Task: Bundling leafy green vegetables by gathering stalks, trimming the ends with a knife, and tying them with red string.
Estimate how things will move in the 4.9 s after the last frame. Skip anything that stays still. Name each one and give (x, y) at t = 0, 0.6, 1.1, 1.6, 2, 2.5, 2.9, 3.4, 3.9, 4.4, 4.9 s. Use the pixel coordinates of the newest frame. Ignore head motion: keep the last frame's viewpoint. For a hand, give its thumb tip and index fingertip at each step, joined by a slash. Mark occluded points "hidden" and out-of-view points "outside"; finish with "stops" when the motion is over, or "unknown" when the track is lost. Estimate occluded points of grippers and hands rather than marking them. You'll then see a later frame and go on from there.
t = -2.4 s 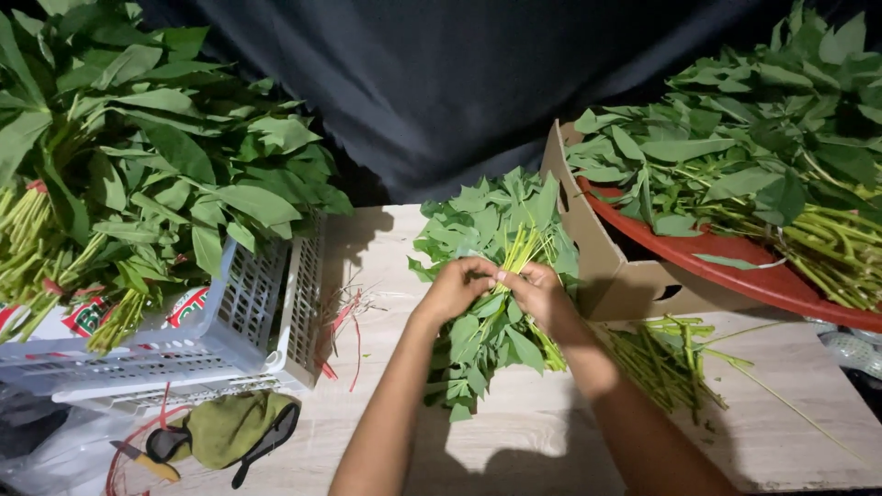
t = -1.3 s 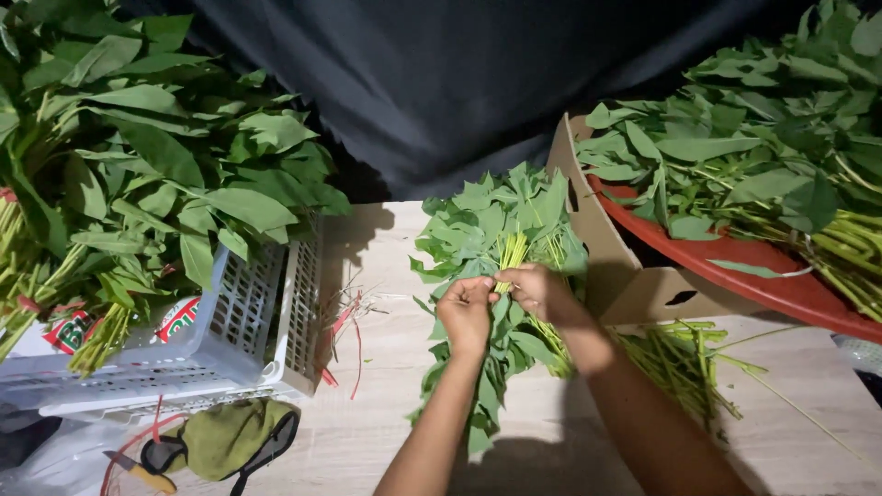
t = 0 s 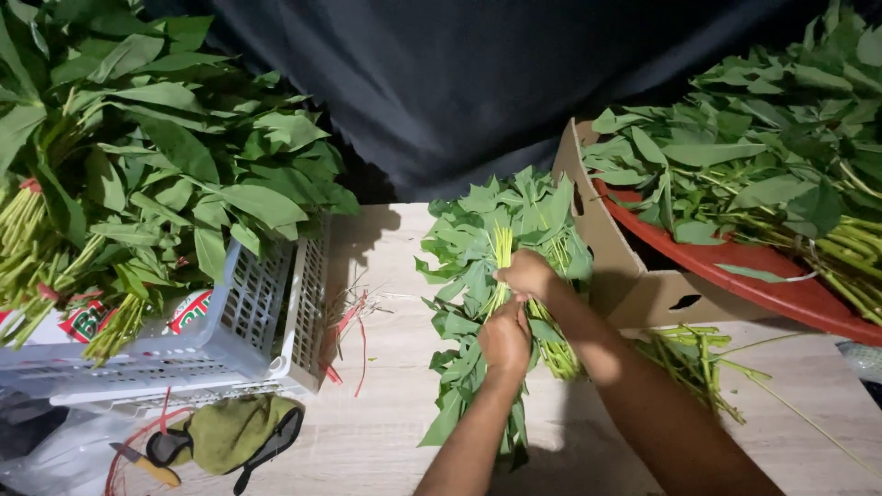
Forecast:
bunch of leafy green stalks: (488, 347) (498, 344) (492, 342) (488, 345) (497, 340) (503, 338) (490, 334) (472, 336) (466, 337) (469, 329) (474, 343)
left hand: (522, 307)/(524, 302) (486, 300)/(497, 290) (494, 296)/(507, 281) (483, 281)/(483, 281) (492, 297)/(495, 295) (501, 277)/(504, 271) (484, 269)/(490, 265) (474, 272)/(478, 273) (492, 286)/(474, 261) (484, 273)/(477, 271) (476, 274)/(472, 275)
right hand: (498, 275)/(510, 281) (495, 270)/(501, 273) (497, 279)/(493, 278) (496, 288)/(493, 290) (497, 285)/(513, 298) (535, 295)/(539, 307) (522, 279)/(516, 273) (489, 277)/(492, 270) (495, 275)/(491, 272) (488, 280)/(485, 276) (486, 286)/(481, 278)

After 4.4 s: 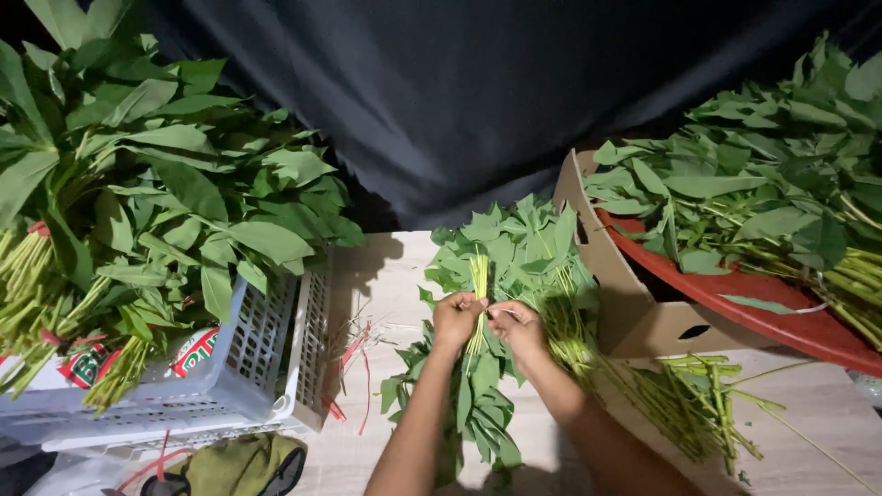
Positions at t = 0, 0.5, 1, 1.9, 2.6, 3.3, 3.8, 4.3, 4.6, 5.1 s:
bunch of leafy green stalks: (475, 361) (481, 375) (484, 383) (488, 392) stops
left hand: (489, 302)/(482, 301) (482, 304)/(477, 304) (490, 319)/(485, 310) (494, 327)/(490, 311) (494, 330)/(495, 322) (487, 328)/(491, 319) (488, 326)/(493, 318) (485, 331)/(489, 325) (482, 328)/(485, 320) (490, 335)/(497, 328)
right hand: (494, 311)/(491, 306) (492, 317)/(487, 308) (500, 318)/(500, 307) (501, 323)/(496, 316) (502, 324)/(499, 323) (495, 329)/(490, 323) (500, 323)/(494, 321) (502, 321)/(500, 321) (493, 333)/(491, 326) (499, 327)/(496, 322)

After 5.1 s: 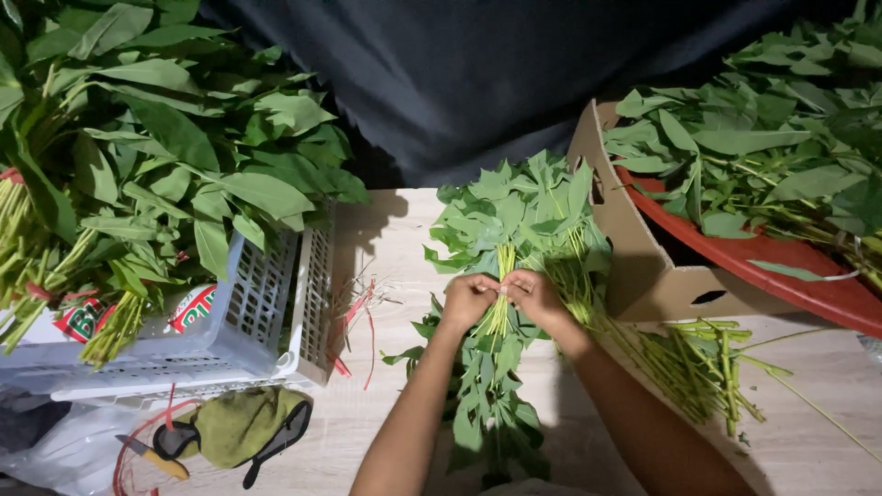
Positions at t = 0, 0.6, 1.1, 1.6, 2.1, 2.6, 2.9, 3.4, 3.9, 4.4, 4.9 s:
bunch of leafy green stalks: (491, 355) (492, 354) (491, 356) (486, 356) (485, 357) (483, 357) (485, 358) (483, 365) (477, 352) (427, 197) (120, 47)
left hand: (498, 296)/(505, 289) (498, 297)/(503, 295) (500, 299)/(503, 298) (504, 301)/(508, 300) (497, 297)/(500, 296) (499, 302)/(498, 297) (484, 301)/(487, 301) (482, 312)/(479, 310) (503, 279)/(490, 285) (389, 214)/(380, 202) (16, 162)/outside
right hand: (508, 289)/(504, 283) (515, 286)/(514, 279) (505, 299)/(502, 296) (518, 299)/(517, 305) (507, 301)/(504, 294) (505, 300)/(505, 297) (509, 305)/(512, 307) (502, 309)/(509, 313) (497, 282)/(495, 282) (475, 211)/(433, 228) outside/(222, 20)

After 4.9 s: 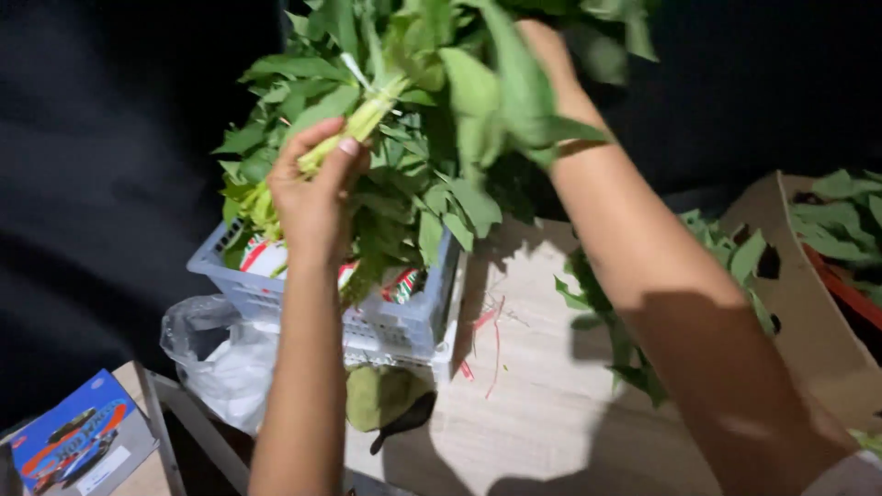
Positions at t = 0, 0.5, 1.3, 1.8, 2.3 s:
bunch of leafy green stalks: (434, 69) (356, 63) (331, 101) (332, 116) (325, 99)
left hand: (353, 143)/(340, 127) (294, 160)/(278, 147) (303, 179)/(298, 164) (298, 185)/(298, 172) (288, 172)/(286, 159)
right hand: (507, 29)/(490, 56) (397, 49)/(417, 59) (341, 67)/(353, 34) (353, 94)/(364, 70) (361, 80)/(364, 15)

